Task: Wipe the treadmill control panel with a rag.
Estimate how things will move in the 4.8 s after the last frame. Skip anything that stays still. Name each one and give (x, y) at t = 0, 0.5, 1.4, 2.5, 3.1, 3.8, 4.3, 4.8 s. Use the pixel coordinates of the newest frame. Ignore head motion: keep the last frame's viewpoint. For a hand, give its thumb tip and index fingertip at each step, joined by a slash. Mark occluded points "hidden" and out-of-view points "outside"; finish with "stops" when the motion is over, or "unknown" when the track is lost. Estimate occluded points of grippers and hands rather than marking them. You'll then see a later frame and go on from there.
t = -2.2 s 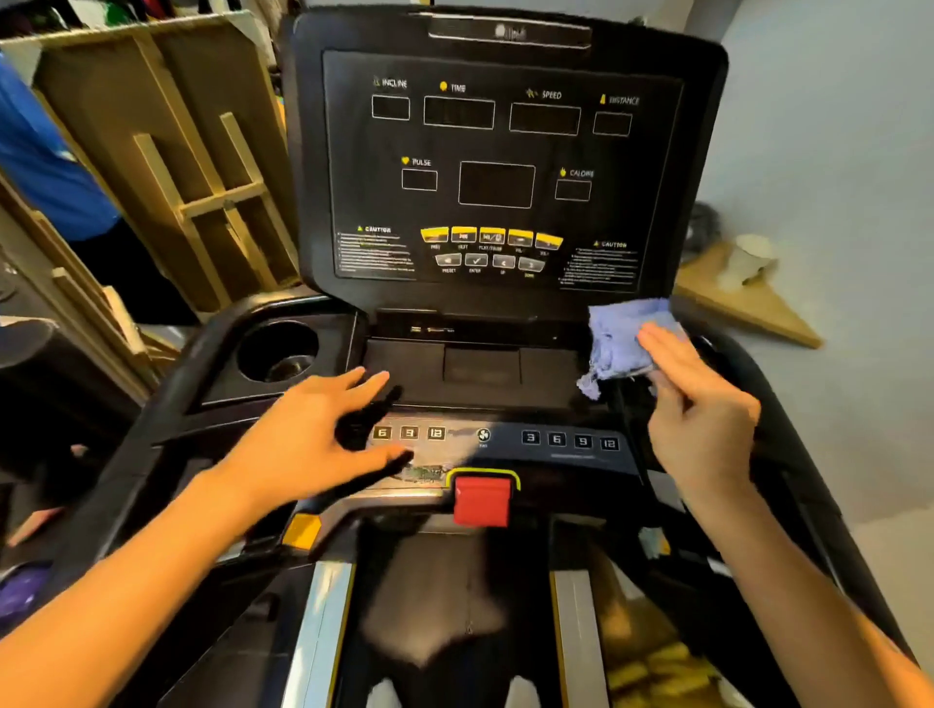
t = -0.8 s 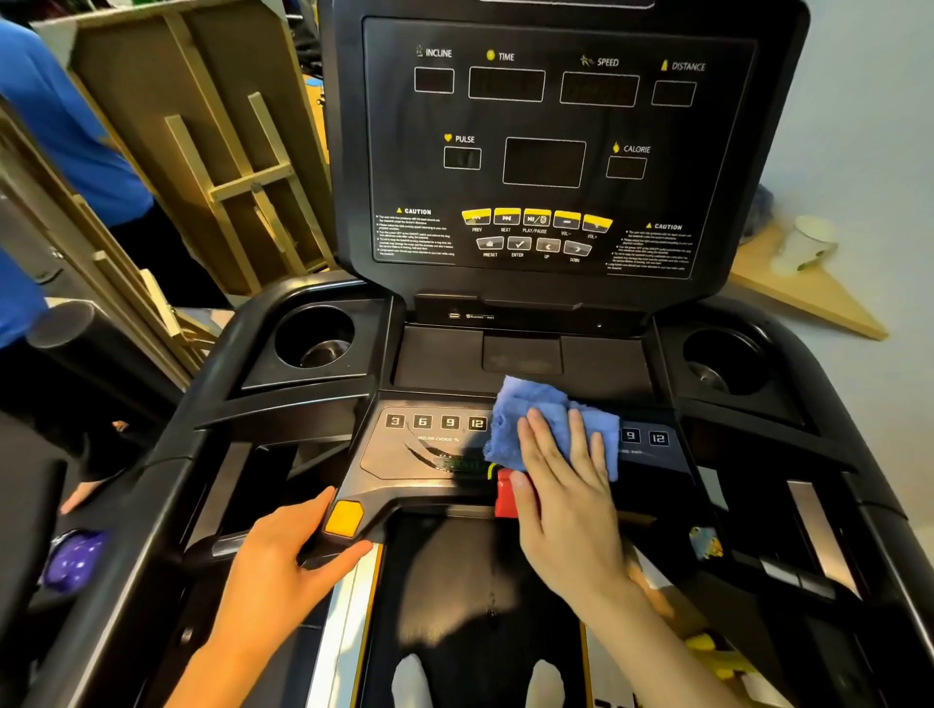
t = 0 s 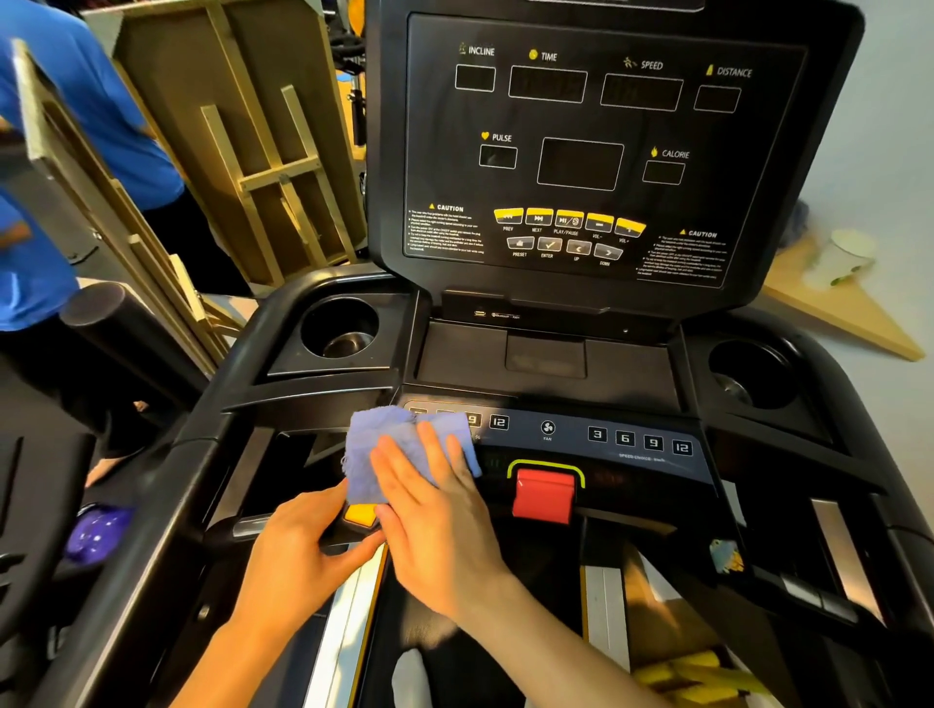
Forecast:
blue rag: (409, 453) (426, 450) (692, 476) (484, 435) (393, 481) (539, 495) (679, 523) (685, 459)
left hand: (387, 537)/(379, 511) (385, 539)/(368, 487) (382, 551)/(364, 482) (384, 541)/(364, 481) (383, 539)/(366, 533) (384, 543)/(362, 480) stops
right hand: (383, 501)/(383, 448) (439, 501)/(418, 440) (686, 523)/(689, 474) (457, 480)/(461, 426) (377, 522)/(372, 476) (549, 559)/(528, 501) (695, 581)/(678, 530) (670, 495)/(675, 451)

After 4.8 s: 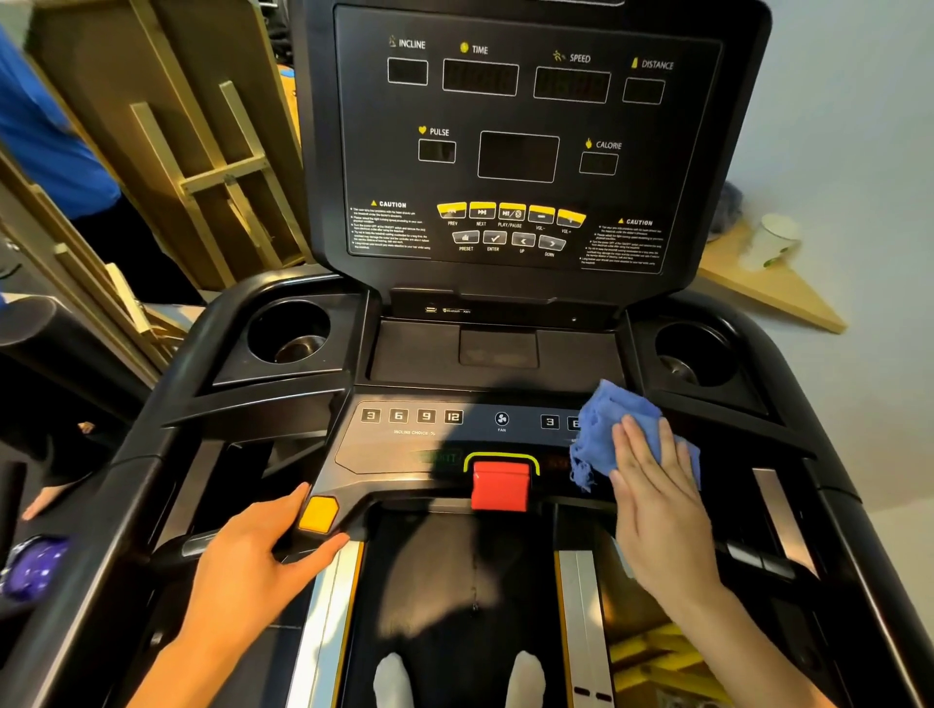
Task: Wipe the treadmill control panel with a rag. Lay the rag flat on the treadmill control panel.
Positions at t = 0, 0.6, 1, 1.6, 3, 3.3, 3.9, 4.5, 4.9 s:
blue rag: (633, 439) (466, 418) (426, 463) (641, 494) (353, 438) (358, 460) (376, 463) (374, 464) (386, 461)
left hand: (341, 551)/(316, 490) (347, 543)/(322, 488) (346, 541)/(321, 487) (353, 542)/(328, 492) (345, 539)/(329, 517) (342, 544)/(337, 513) (335, 442)/(319, 401) (337, 443)/(330, 425) (344, 441)/(333, 438)
right hand: (621, 475)/(625, 433) (448, 457)/(449, 405) (430, 512)/(406, 461) (651, 536)/(636, 488) (342, 478)/(327, 435) (356, 504)/(332, 457) (430, 423)/(433, 408) (421, 443)/(431, 435) (441, 434)/(446, 428)

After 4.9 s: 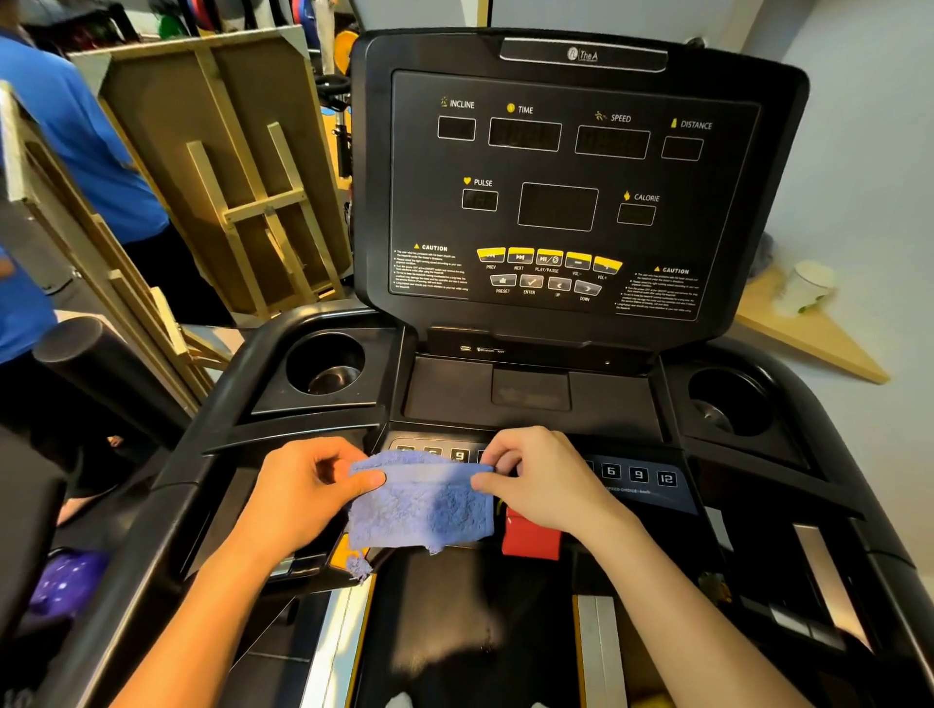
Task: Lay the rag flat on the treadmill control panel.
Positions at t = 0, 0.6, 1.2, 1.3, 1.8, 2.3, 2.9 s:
blue rag: (420, 501) (432, 482) (485, 385) (499, 377) (548, 366) (541, 386) (536, 391)
left hand: (379, 479)/(369, 475) (388, 457)/(375, 458) (445, 355)/(433, 353) (458, 349)/(445, 345) (512, 342)/(499, 340) (508, 364)/(497, 361) (502, 368)/(482, 365)
right hand: (475, 476)/(480, 470) (490, 463)/(497, 455) (551, 373)/(555, 363) (562, 365)/(565, 355) (601, 355)/(604, 346) (591, 373)/(592, 367) (584, 381)/(596, 381)

